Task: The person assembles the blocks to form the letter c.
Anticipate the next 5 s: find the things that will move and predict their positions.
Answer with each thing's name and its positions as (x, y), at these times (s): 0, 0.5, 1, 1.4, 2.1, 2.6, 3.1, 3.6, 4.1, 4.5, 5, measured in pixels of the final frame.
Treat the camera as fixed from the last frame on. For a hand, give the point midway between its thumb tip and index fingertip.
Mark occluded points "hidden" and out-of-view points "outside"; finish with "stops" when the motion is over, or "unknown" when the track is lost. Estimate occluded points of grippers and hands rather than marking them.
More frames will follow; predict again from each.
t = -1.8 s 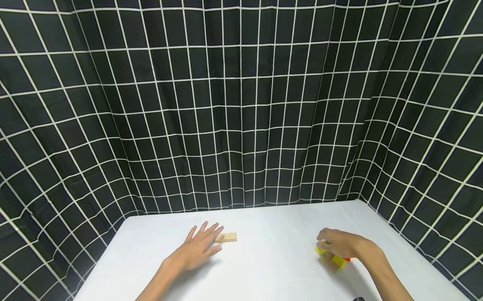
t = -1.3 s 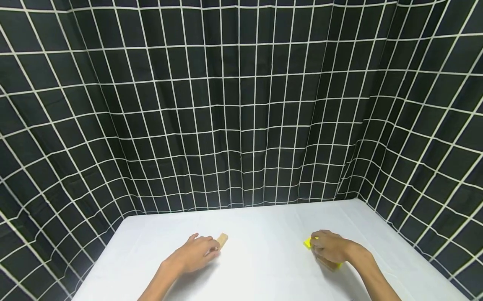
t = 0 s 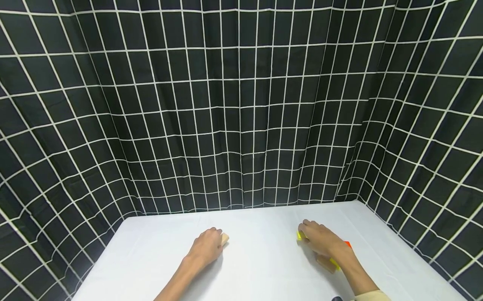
long wooden block: (224, 239) (220, 245) (220, 253) (222, 261) stops
yellow block: (300, 236) (285, 230) (259, 231) (241, 240) (228, 245) stops
left hand: (224, 241) (220, 252) (223, 259) (227, 262) (227, 261) (227, 260) (228, 261) (228, 242) (228, 253) (232, 255) (233, 256)
right hand: (308, 241) (293, 236) (268, 235) (248, 242) (236, 245) (236, 246) (236, 247) (247, 236) (285, 222) (307, 221) (319, 233)

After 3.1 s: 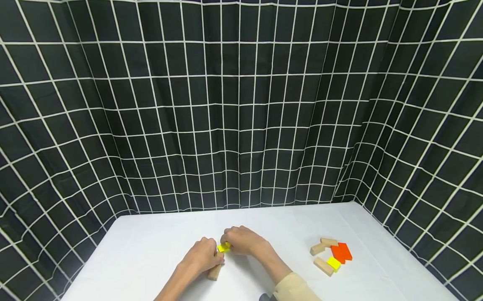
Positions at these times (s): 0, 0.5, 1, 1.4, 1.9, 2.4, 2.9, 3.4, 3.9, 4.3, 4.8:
short wooden block: (318, 248) (318, 248) (318, 248) (318, 248) (318, 248) (313, 249) (310, 242) (303, 238) (296, 238) (285, 240) (277, 244)
left hand: (224, 263) (225, 243) (224, 255) (229, 256) (229, 258) (226, 262) stops
right hand: (233, 248) (244, 237) (283, 223) (305, 223) (317, 235) (319, 249) (316, 245) (308, 243) (301, 244) (292, 245) (282, 248)

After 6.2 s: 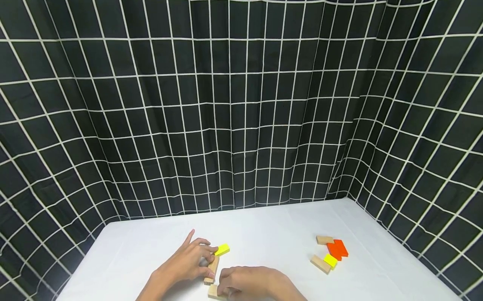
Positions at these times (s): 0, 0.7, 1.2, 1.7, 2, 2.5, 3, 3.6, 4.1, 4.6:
short wooden block: (325, 240) (325, 240) (325, 240) (325, 240) (325, 240) (325, 240) (325, 240) (325, 240) (317, 241) (310, 238)
right hand: (230, 300) outside outside outside outside (240, 275) (277, 232) (320, 228) (321, 243) (317, 243)

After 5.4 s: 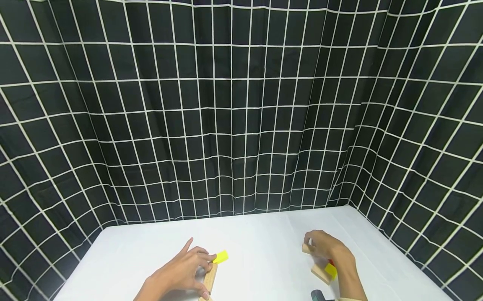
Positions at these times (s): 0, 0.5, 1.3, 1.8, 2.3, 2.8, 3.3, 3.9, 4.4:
short wooden block: (307, 248) (295, 239) (258, 243) (242, 255) (242, 255) (234, 252) stops
right hand: (314, 251) (301, 239) (265, 243) (248, 257) (251, 262) (244, 261) stops

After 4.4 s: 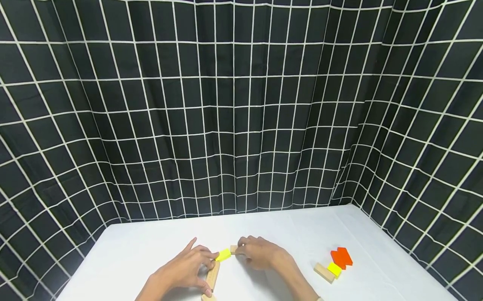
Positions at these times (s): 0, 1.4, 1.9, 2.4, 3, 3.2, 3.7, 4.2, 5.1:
red block: hidden (346, 258) (345, 256) (345, 255) (344, 251) (345, 251) (344, 251) (345, 250) (319, 232)
right hand: (246, 260) (316, 238) (345, 252) (347, 251) (348, 253) (350, 253) (352, 255) (351, 253) (323, 236)

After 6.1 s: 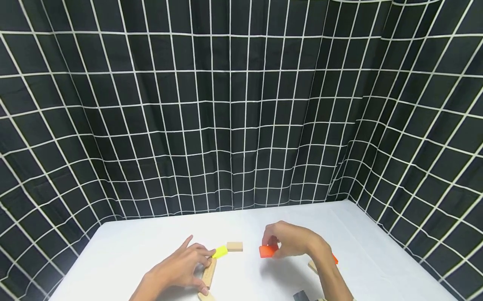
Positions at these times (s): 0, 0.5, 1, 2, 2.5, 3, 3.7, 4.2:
red block: (268, 251) (244, 284) (227, 298) (223, 299) (222, 299) hidden hidden hidden
right hand: (274, 256) (253, 287) outside outside outside outside (274, 263) unknown

